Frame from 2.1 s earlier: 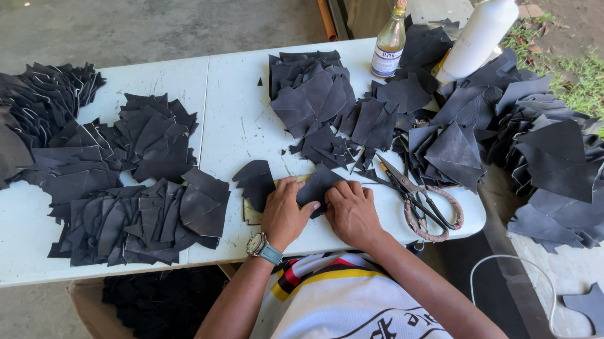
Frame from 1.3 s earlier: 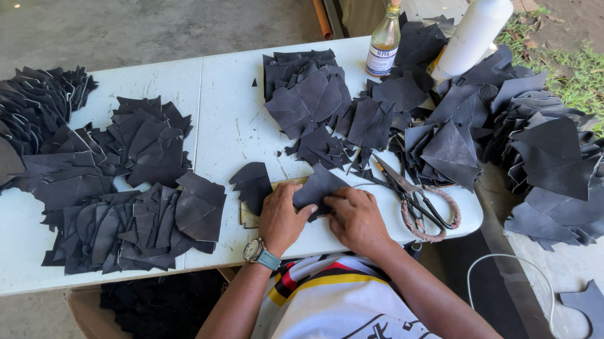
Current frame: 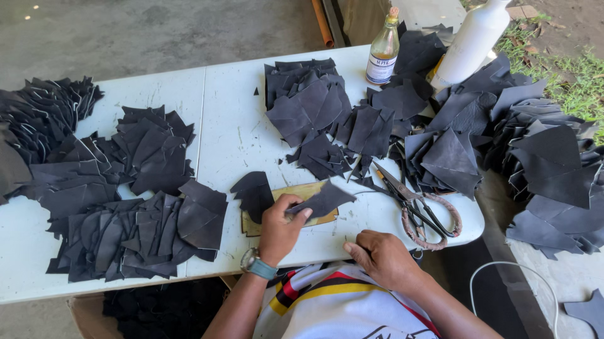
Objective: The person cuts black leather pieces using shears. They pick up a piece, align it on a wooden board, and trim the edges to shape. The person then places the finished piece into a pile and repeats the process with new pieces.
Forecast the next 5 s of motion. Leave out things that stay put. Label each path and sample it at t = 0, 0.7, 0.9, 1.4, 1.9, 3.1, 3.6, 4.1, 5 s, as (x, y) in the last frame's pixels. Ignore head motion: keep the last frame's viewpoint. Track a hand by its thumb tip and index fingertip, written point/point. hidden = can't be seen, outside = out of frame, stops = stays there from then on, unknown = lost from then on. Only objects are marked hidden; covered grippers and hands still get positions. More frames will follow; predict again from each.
larger black leather piece: (324, 200) (315, 203) (315, 204) (319, 210) (323, 206) (313, 199) (321, 196) (322, 196) (342, 202)
left hand: (310, 209)/(303, 198) (314, 188)/(314, 171) (305, 195)/(294, 176) (308, 199)/(302, 186) (312, 210)/(303, 183) (303, 196)/(296, 183) (310, 194)/(302, 180) (312, 193)/(304, 178) (320, 204)/(317, 184)
right hand: (348, 248)/(363, 254) (344, 230)/(346, 204) (345, 228)/(349, 202) (339, 232)/(346, 207) (335, 180)/(332, 160) (332, 187)/(329, 177) (346, 166)/(327, 174) (345, 166)/(325, 172) (349, 202)/(344, 179)

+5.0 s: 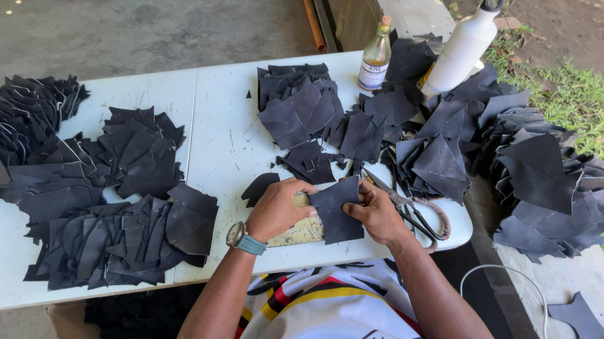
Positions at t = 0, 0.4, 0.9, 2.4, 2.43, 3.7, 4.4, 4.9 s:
smaller black leather piece: (260, 187) (260, 187) (260, 187) (260, 187) (260, 187) (274, 203) (303, 214) (304, 216)
left hand: (316, 211)/(313, 191) (312, 208)/(311, 191) (320, 205)/(314, 186) (325, 199)/(321, 191) (324, 199)/(320, 192) (267, 195)/(255, 182) (300, 200)/(299, 189) (305, 212)/(301, 190)
right hand: (345, 209)/(340, 185) (344, 206)/(339, 189) (341, 207)/(337, 189) (355, 203)/(362, 193) (357, 202)/(361, 192) (342, 237)/(333, 219) (340, 235)/(329, 217) (339, 235)/(328, 218)

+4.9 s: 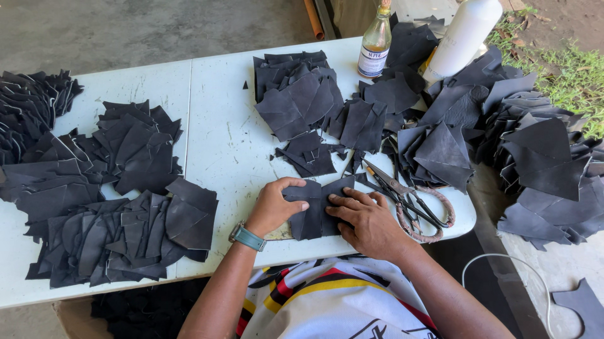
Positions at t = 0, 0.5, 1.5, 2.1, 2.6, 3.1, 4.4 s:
smaller black leather piece: (306, 209) (307, 211) (309, 214) (311, 216) (310, 213) (308, 206) (318, 212)
left hand: (307, 204)/(303, 182) (282, 178)/(287, 166) (294, 198)/(296, 188) (293, 193)/(296, 186) (297, 220)/(298, 183) (317, 238)/(317, 228) (318, 223)/(317, 207)
right hand: (342, 227)/(330, 210) (330, 236)/(322, 208) (328, 232)/(325, 201) (328, 234)/(327, 203) (328, 232)/(327, 200) (328, 233)/(326, 202) (341, 216)/(341, 191)

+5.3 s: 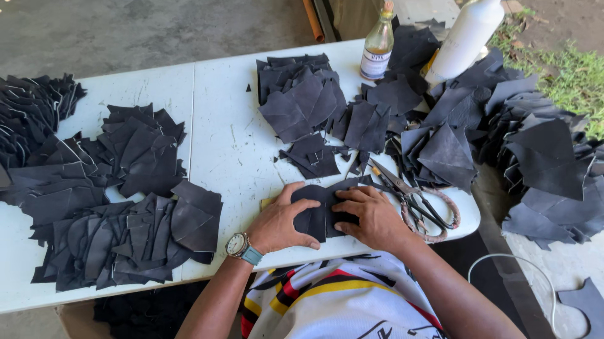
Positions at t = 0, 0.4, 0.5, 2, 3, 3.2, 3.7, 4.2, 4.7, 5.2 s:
larger black leather piece: (342, 202) (343, 202) (343, 201) (346, 210) (347, 221) (343, 224) (342, 221) (338, 206) (343, 195) (344, 215)
black pen with orange end: hidden hidden hidden (357, 180) (350, 175) (338, 176) (338, 186) (342, 193) (338, 206) (353, 167)
left hand: (317, 251)/(316, 206) (317, 255)/(318, 199) (318, 256)/(319, 205) (316, 226)/(317, 217) (325, 226)/(320, 213) stops
right hand: (339, 229)/(335, 210) (338, 227)/(335, 209) (339, 227)/(335, 209) (379, 179)/(367, 167) (337, 193)/(340, 187) (331, 191)/(334, 185) (330, 190)/(334, 184) (330, 215)/(333, 207) (328, 218)/(331, 210) (334, 186)/(338, 180)

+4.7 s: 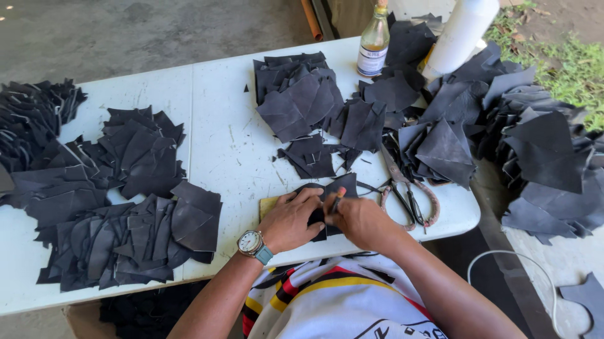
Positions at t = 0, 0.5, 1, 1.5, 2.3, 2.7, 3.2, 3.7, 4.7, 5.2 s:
larger black leather piece: (342, 193) (343, 213) (342, 216) (340, 216) (343, 207) (343, 207) (343, 207) (333, 174) (312, 138) (314, 139)
smaller black leather piece: (314, 212) (314, 211) (315, 211) (317, 211) (310, 211) (314, 214) (295, 213) (284, 198) stops
large shears with wrapped handles: (402, 181) (402, 181) (402, 181) (402, 181) (402, 181) (402, 181) (407, 185) (431, 178) (382, 208) (356, 210)
black pen with orange end: (336, 203) (350, 165) (337, 171) (338, 172) (365, 171) (364, 156) (354, 161) stops
left hand: (321, 228)/(318, 209) (321, 227)/(318, 207) (322, 227)/(319, 208) (323, 226)/(319, 207) (315, 225)/(295, 189) (306, 208)/(288, 187) (306, 189)/(297, 171) (320, 180)/(318, 167) (331, 168)/(326, 143) (337, 162)/(331, 137)
right hand: (327, 216)/(330, 208) (332, 184)/(336, 178) (327, 184)/(331, 178) (327, 198)/(330, 190) (346, 201)/(350, 195) (354, 182)/(369, 162) (402, 210)/(422, 192) (417, 198)/(421, 196) (364, 217)/(365, 219) (337, 215)/(347, 215)

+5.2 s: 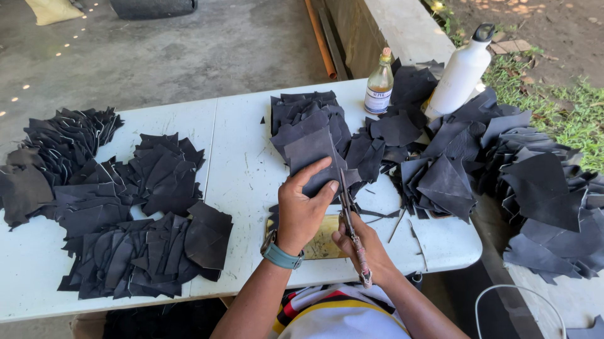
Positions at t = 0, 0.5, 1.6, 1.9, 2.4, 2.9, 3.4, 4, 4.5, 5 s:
larger black leather piece: (314, 162) (321, 171) (339, 209) (328, 229) (333, 229) (322, 239) (370, 220) (380, 213) (376, 224) (236, 226)
smaller black leather piece: (275, 217) (275, 217) (275, 217) (275, 217) (288, 215) (284, 219) (351, 230) (356, 229) (340, 242) (213, 237)
large shears with wrapped handles: (352, 229) (356, 228) (367, 229) (385, 214) (393, 207) (393, 225) stops
small yellowish wooden board: (321, 239) (321, 239) (321, 239) (321, 239) (321, 239) (321, 239) (321, 239) (321, 239) (321, 239) (278, 237)
left hand: (334, 183)/(329, 160) (338, 191)/(334, 170) (346, 205)/(343, 178) (339, 217)/(338, 192) (291, 230)/(267, 205) (290, 226)/(277, 207) (363, 214)/(353, 216) (362, 220)/(354, 211) (360, 245)/(360, 220) (234, 237)/(208, 209)
right hand: (335, 234)/(345, 235) (337, 234)/(348, 238) (344, 236)/(343, 239) (371, 228)/(383, 226) (389, 227)/(401, 205) (326, 241)/(333, 223) (382, 201)/(367, 199) (384, 218)/(383, 209) (379, 221)/(371, 219) (333, 248)/(332, 230)

